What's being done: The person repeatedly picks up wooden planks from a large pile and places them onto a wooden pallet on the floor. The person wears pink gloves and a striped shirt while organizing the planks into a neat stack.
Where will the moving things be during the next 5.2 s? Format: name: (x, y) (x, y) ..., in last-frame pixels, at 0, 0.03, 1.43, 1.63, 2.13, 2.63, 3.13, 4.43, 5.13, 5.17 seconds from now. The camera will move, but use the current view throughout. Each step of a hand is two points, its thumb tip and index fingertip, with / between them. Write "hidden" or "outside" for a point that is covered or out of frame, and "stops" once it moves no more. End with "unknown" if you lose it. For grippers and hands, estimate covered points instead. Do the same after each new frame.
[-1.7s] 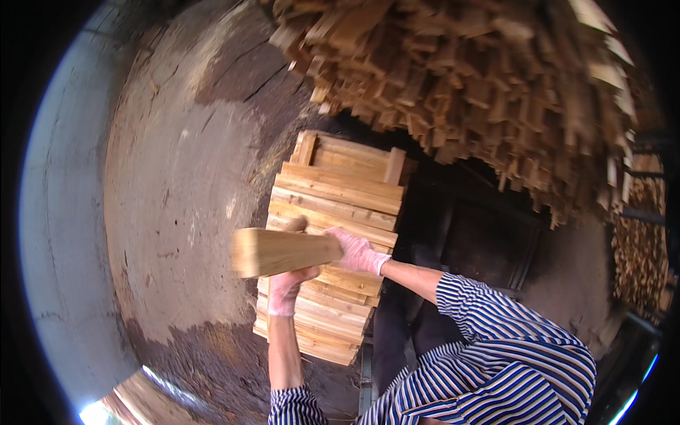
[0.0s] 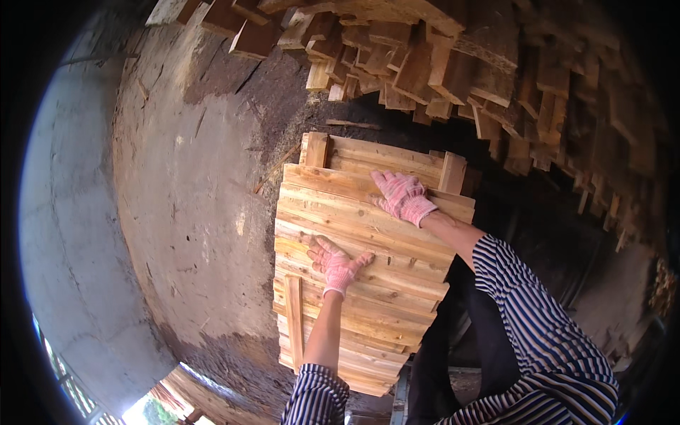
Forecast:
bundle of wooden planks: hidden hidden hidden hidden (167, 423) (297, 284) (370, 155) hidden hidden hidden

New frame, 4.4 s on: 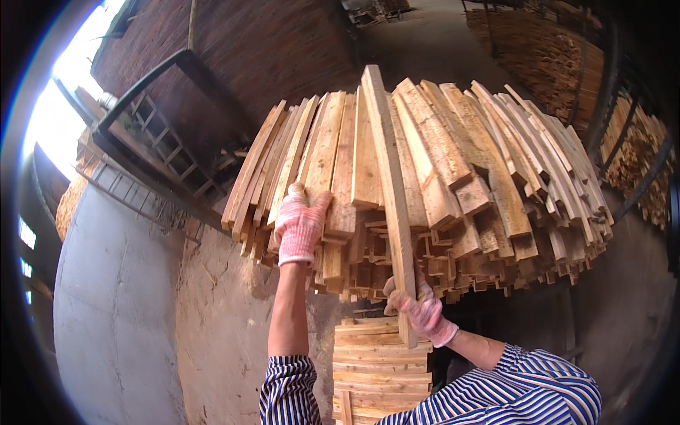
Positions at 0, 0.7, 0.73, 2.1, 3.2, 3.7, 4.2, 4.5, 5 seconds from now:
bundle of wooden planks: (389, 191) (336, 235) (334, 246) (370, 316) (374, 317) (387, 319) (387, 318) (398, 312) (393, 312)
left hand: (330, 194)/(300, 184) (331, 389)/(328, 340) (326, 391)/(326, 343) (396, 371)/(368, 382) (391, 356)/(362, 358) (376, 315)/(373, 311) (370, 318)/(368, 316) (386, 310)/(385, 307) (388, 313)/(376, 305)
right hand: (396, 294)/(408, 252) (317, 313)/(350, 254) (320, 323)/(351, 262) (381, 323)/(373, 310) (385, 323)/(380, 309) (392, 315)/(393, 315) (389, 321)/(389, 312) (431, 310)/(435, 304) (435, 313)/(445, 304)

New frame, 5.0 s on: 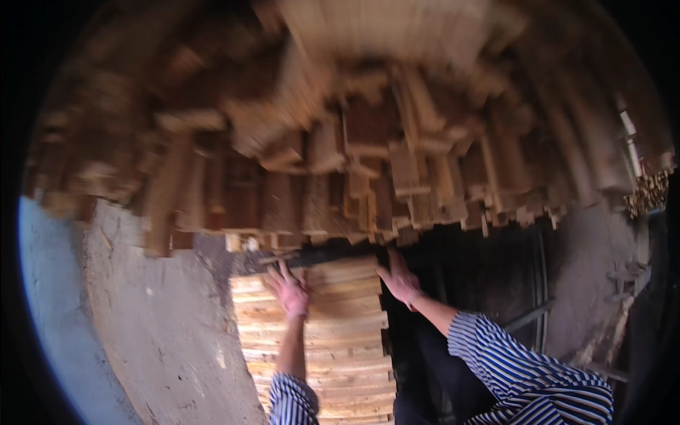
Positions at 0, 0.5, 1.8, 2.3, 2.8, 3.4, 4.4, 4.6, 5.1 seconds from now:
bundle of wooden planks: hidden outside outside (285, 30) (270, 26) (315, 35) (240, 391) (246, 415) (338, 412)
left hand: (301, 271)/(279, 260) (298, 398)/(294, 390) unknown
right hand: (378, 267)/(391, 249) (469, 358)/(483, 324) unknown

